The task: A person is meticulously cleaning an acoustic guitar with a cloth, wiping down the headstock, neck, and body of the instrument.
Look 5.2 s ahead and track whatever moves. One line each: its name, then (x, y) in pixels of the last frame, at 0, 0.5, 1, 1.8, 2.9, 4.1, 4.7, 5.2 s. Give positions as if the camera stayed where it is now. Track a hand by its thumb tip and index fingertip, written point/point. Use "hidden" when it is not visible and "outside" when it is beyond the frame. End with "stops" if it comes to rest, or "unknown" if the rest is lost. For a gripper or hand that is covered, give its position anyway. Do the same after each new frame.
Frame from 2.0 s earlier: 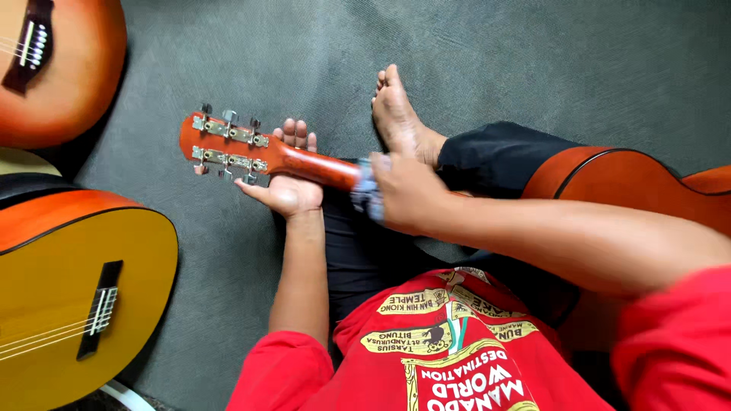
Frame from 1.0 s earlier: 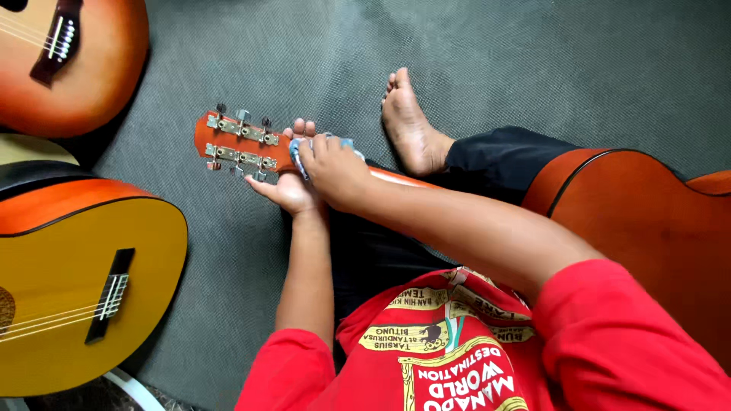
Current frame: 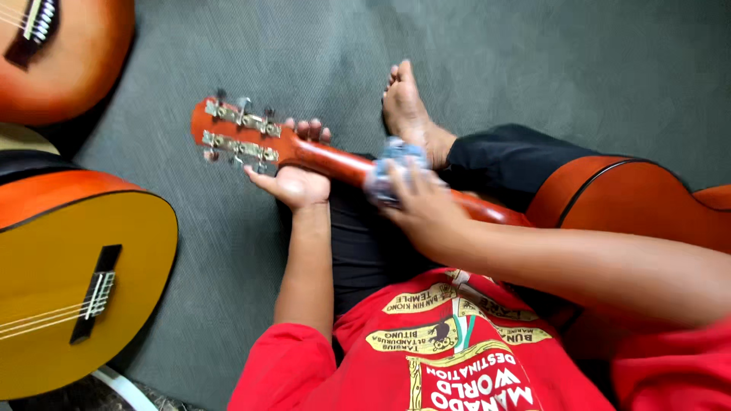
reddish-brown acoustic guitar: (596, 223) (593, 219) (591, 226) (597, 228) (598, 261) (567, 201) (568, 240) (556, 225)
blue patterned cloth: (396, 172) (319, 134) (455, 203) (460, 195) (453, 210) (433, 196) (549, 191) (534, 237)
left hand: (245, 168)/(291, 123) (247, 160)/(281, 125) (247, 164)/(291, 118) (244, 163)/(290, 116) (240, 163)/(284, 120) (264, 167)/(302, 159) (271, 164)/(308, 156) (273, 166)/(309, 158)
right hand: (402, 220)/(372, 200) (320, 182)/(295, 170) (449, 236)/(429, 196) (448, 217)/(453, 179) (475, 236)/(459, 199) (451, 200)/(442, 182) (547, 236)/(538, 189) (547, 283)/(528, 242)

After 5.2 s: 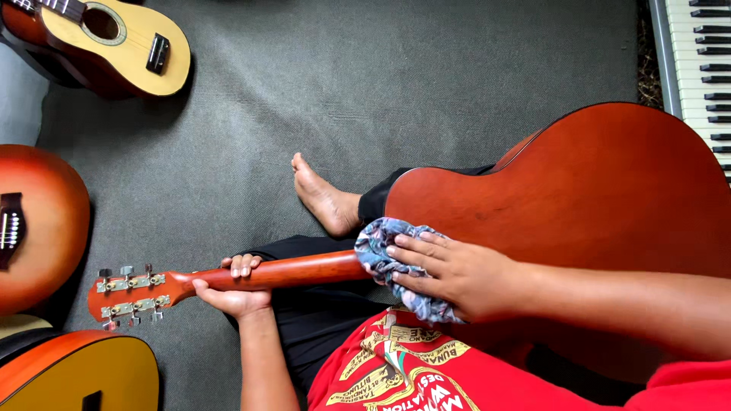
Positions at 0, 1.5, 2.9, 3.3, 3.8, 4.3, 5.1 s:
reddish-brown acoustic guitar: (463, 240) (468, 252) (464, 253) (464, 247) (462, 252) (458, 248) (427, 234)
blue patterned cloth: (402, 267) (415, 232) (432, 179) (428, 257) (429, 210) (456, 169) (419, 295)
left hand: (196, 280)/(225, 262) (200, 277)/(228, 259) (202, 277)/(229, 257) (202, 274)/(229, 257) (200, 273)/(227, 256) (198, 270)/(225, 252) (150, 260)/(182, 245)
right hand: (430, 303)/(396, 274) (439, 263)/(405, 237) (447, 214)/(422, 179) (447, 291)/(414, 266) (448, 250)/(414, 221) (477, 188)/(444, 160) (443, 335)/(414, 318)

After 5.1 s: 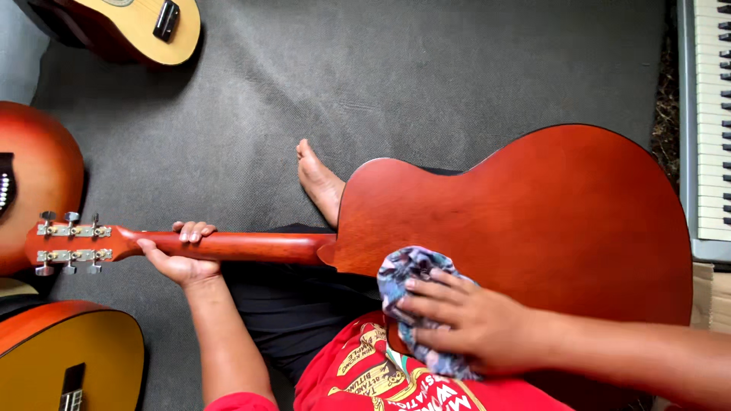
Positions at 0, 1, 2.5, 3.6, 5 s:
reddish-brown acoustic guitar: (428, 240) (426, 246) (427, 248) (427, 251) (426, 259)
blue patterned cloth: (423, 306) (364, 193) (463, 211) (411, 195) (381, 208)
left hand: (141, 242)/(176, 229) (146, 254)/(180, 237) (147, 250)/(182, 235) (146, 258)/(179, 242) (144, 262)/(176, 244)
right hand: (444, 349)/(416, 329) (393, 233)/(349, 209) (472, 254)/(440, 209) (429, 231)/(399, 200) (402, 251)/(364, 222)

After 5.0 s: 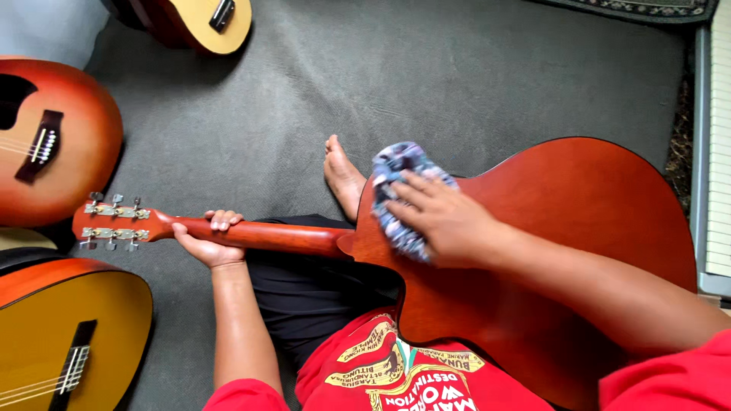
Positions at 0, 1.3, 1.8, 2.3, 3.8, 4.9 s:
reddish-brown acoustic guitar: (440, 260) (442, 242) (444, 252) (442, 259) (442, 258) (445, 250)
blue patterned cloth: (409, 199) (432, 286) (421, 233) (430, 189) (409, 180) (379, 248)
right hand: (424, 242)/(391, 210) (453, 317)/(415, 288) (441, 277)/(404, 243) (438, 229)/(409, 198) (421, 212)/(390, 188) (405, 282)/(366, 256)

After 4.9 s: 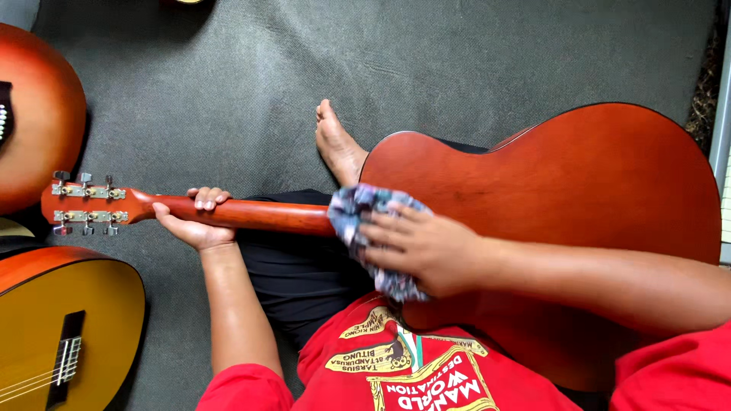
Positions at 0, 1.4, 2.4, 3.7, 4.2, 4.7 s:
blue patterned cloth: (377, 237) (381, 255) (399, 156) (417, 248) (412, 283) (453, 182)
right hand: (406, 272)/(363, 248) (395, 295)/(363, 267) (406, 205)/(376, 169) (442, 280)/(401, 254) (442, 309)/(397, 286) (450, 235)/(427, 188)

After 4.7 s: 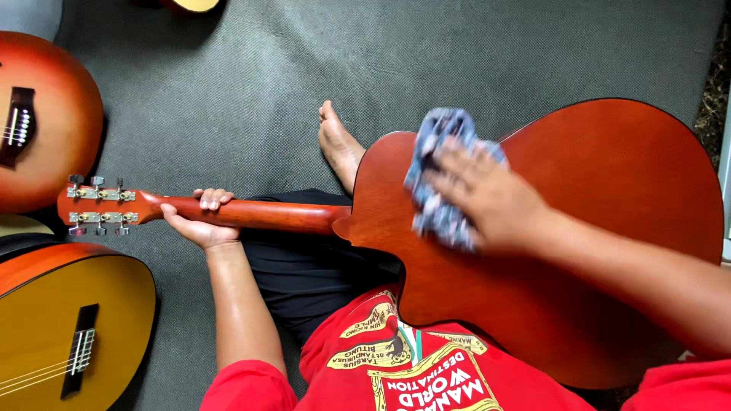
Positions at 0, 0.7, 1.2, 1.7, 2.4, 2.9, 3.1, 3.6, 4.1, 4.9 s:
blue patterned cloth: (451, 177) (464, 173) (471, 175) (433, 286) (442, 263) (431, 270) (450, 231) (424, 289) (434, 244) (413, 268)
right hand: (448, 229)/(425, 182) (469, 221)/(438, 181) (474, 223)/(447, 184) (457, 325)/(420, 297) (459, 296)/(427, 272) (454, 308)/(416, 276) (475, 272)/(436, 241) (455, 323)/(413, 299) (455, 282)/(415, 253) (444, 294)/(398, 278)

